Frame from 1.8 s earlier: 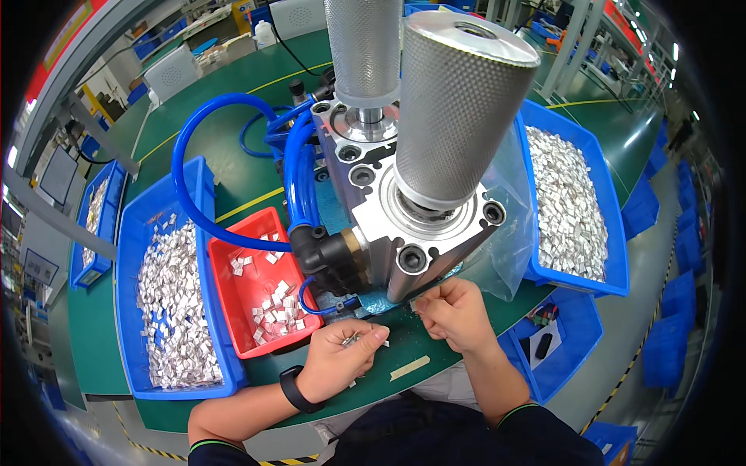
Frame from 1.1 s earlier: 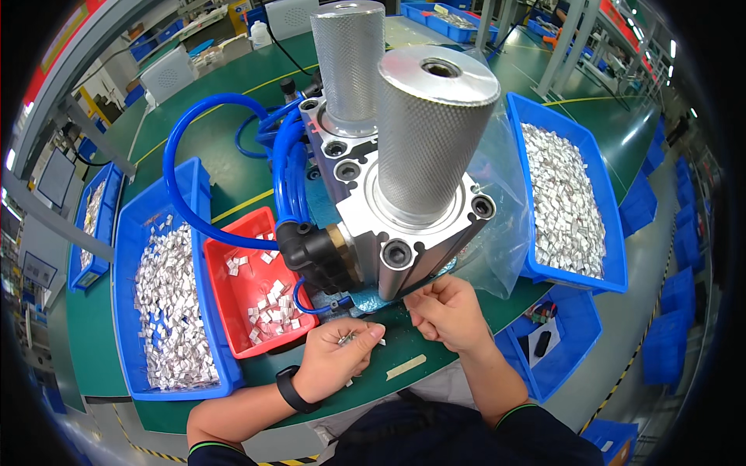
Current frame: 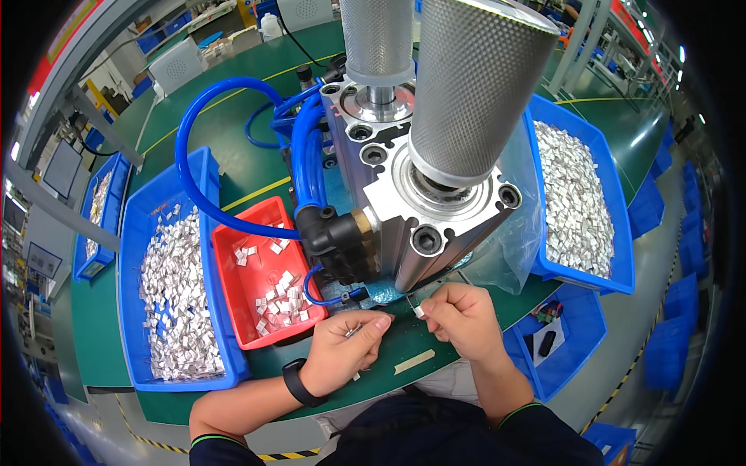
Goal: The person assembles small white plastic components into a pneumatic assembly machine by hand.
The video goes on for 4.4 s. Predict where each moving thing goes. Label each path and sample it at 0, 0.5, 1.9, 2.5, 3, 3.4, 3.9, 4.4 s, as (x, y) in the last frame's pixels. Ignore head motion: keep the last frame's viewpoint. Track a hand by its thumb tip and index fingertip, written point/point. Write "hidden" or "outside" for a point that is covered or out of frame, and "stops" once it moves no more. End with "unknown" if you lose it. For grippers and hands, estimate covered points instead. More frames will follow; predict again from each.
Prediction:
handful of small white components: (352, 331) hidden (355, 332) (353, 327) (351, 334) (347, 334) (374, 357) (365, 337)
small white component with wire leads: (420, 311) (420, 298) (437, 321) (437, 319) hidden hidden hidden hidden
right hand: (424, 303)/(427, 318) (427, 290)/(429, 307) (431, 329)/(428, 310) (424, 328)/(427, 308) (554, 270)/(569, 244) (491, 328)/(496, 311) (392, 349)/(389, 337) (418, 324)/(414, 317)

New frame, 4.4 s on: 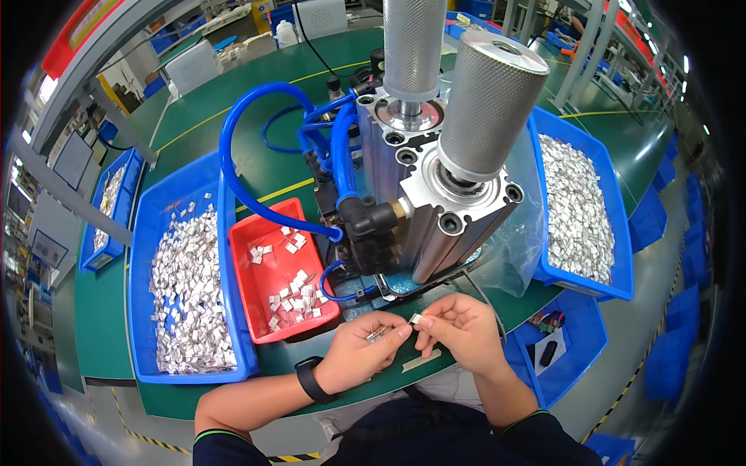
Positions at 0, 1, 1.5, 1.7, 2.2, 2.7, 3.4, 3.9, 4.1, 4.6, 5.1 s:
small white component with wire leads: (416, 319) (416, 318) (417, 305) (416, 304) (415, 303) (417, 315) (425, 328) hidden hidden hidden hidden
small white component with wire leads: hidden hidden hidden hidden hidden hidden hidden (413, 337) (407, 328) (404, 331) (425, 303)
left hand: (403, 331)/(406, 328) (405, 334)/(412, 314) (404, 332)/(408, 316) (405, 333)/(407, 318) (405, 332)/(407, 318) (405, 332)/(405, 316) (413, 340)/(409, 310) (404, 332)/(409, 330) (396, 324)/(403, 324) stops
right hand: (426, 322)/(422, 316) (426, 316)/(426, 320) (426, 303)/(427, 309) (425, 301)/(426, 308) (427, 297)/(425, 303) (428, 308)/(427, 310) (400, 336)/(400, 329) (420, 314)/(416, 316) (418, 323)/(414, 324) (413, 333)/(411, 336) (432, 301)/(435, 308)

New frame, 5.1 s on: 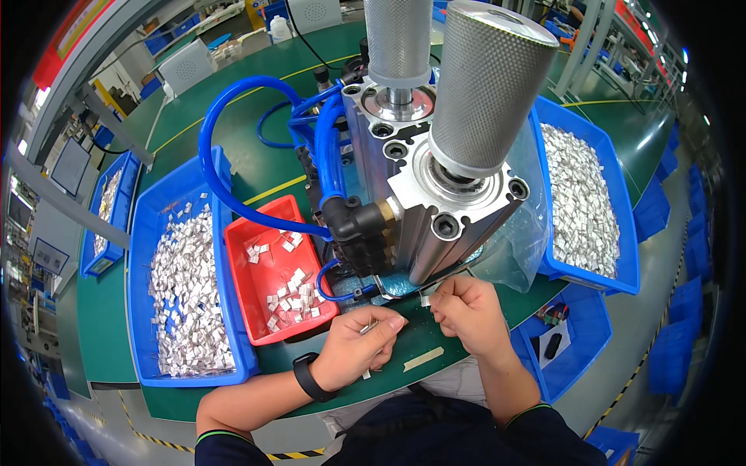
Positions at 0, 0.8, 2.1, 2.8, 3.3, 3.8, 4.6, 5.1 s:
handful of small white components: (367, 327) (367, 328) (375, 337) (374, 337) (378, 343) (379, 336) (368, 329) (366, 326)
small white component with wire leads: hidden hidden hidden hidden hidden (396, 329) (407, 327) (416, 315)
left hand: (393, 322)/(403, 325) (394, 321)/(403, 323) (406, 339)/(404, 307) (403, 341)/(404, 310) (407, 349)/(405, 306) (409, 339)/(407, 317) (397, 320)/(407, 317) (392, 319)/(402, 312)
right hand: (433, 298)/(436, 306) (429, 306)/(432, 314) (416, 329)/(419, 305) (416, 327)/(416, 310) (392, 341)/(389, 333) (415, 318)/(410, 320) (415, 323)/(413, 325) (423, 310)/(420, 316)

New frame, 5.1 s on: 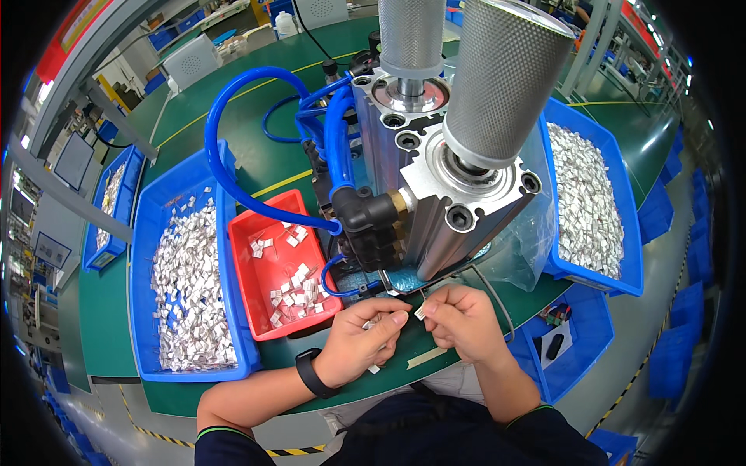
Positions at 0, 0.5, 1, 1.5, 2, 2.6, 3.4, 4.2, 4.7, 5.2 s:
handful of small white components: (371, 323) (371, 322) (370, 324) (380, 340) (376, 333) (374, 332) (373, 330) (371, 329) (365, 342) (355, 340)
small white component with wire leads: hidden hidden hidden hidden (412, 316) (418, 313) (428, 294) (418, 317) hidden hidden
left hand: (397, 316)/(407, 309) (398, 318)/(407, 314) (393, 312)/(405, 315) (379, 301)/(406, 306) (399, 318)/(409, 317) (399, 321)/(411, 317) (401, 321)/(412, 319) (400, 321)/(411, 316) (370, 305)/(380, 306) (354, 298)/(372, 293)
right hand: (428, 307)/(425, 313) (432, 291)/(436, 301) (429, 293)/(431, 298) (425, 315)/(424, 316) (420, 311)/(418, 312) (429, 310)/(428, 311) (437, 289)/(438, 297) (427, 314)/(429, 313) (399, 328)/(400, 328) (388, 329)/(386, 328)

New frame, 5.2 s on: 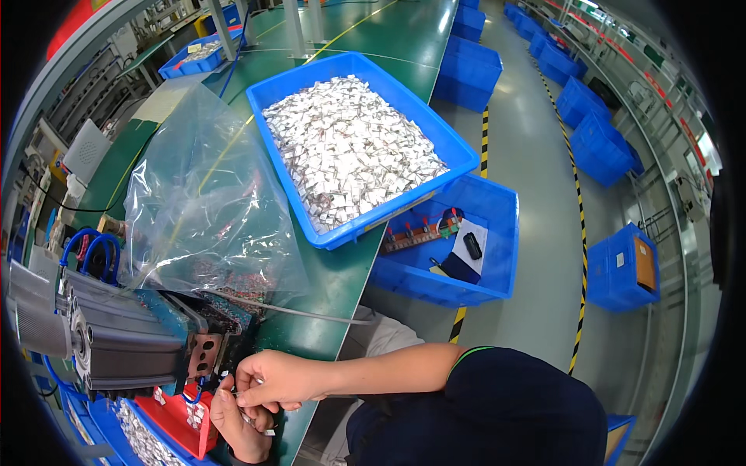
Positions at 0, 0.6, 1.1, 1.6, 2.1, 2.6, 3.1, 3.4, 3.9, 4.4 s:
handful of small white components: (248, 417) (241, 412) (253, 407) (248, 403) (250, 403) (248, 404) (247, 405) (263, 414) stops
small white component with wire leads: hidden hidden hidden (257, 382) (263, 386) (256, 366) (252, 360) (251, 363) (274, 373) hidden
left hand: (217, 392)/(230, 376) (208, 391)/(230, 375) (223, 383)/(255, 374) (252, 388)/(260, 387) (259, 388)/(266, 384) (253, 388)/(262, 388) (253, 388)/(262, 388) (253, 390)/(260, 387) stops
right hand: (244, 401)/(249, 398) (250, 421)/(242, 404) (245, 400)/(247, 400) (248, 370)/(251, 376) (253, 375)/(255, 375) (252, 358)/(264, 360) (251, 352)/(263, 353) (246, 353)/(256, 354) (266, 364)/(261, 360) (262, 379)/(265, 379)

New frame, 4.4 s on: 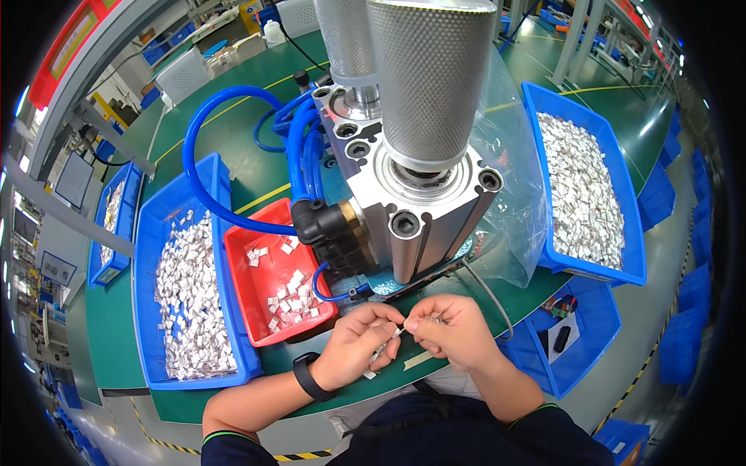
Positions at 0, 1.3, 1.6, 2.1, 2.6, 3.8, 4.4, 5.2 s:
small white component with wire leads: (399, 330) (410, 303) (409, 301) (409, 301) (420, 321) hidden hidden hidden
right hand: (411, 324)/(411, 325) (419, 297)/(423, 307) (419, 295)/(424, 305) (420, 292)/(422, 300) (422, 310)/(423, 309) (428, 302)/(433, 312) (431, 289)/(438, 305) (430, 303)/(429, 304)

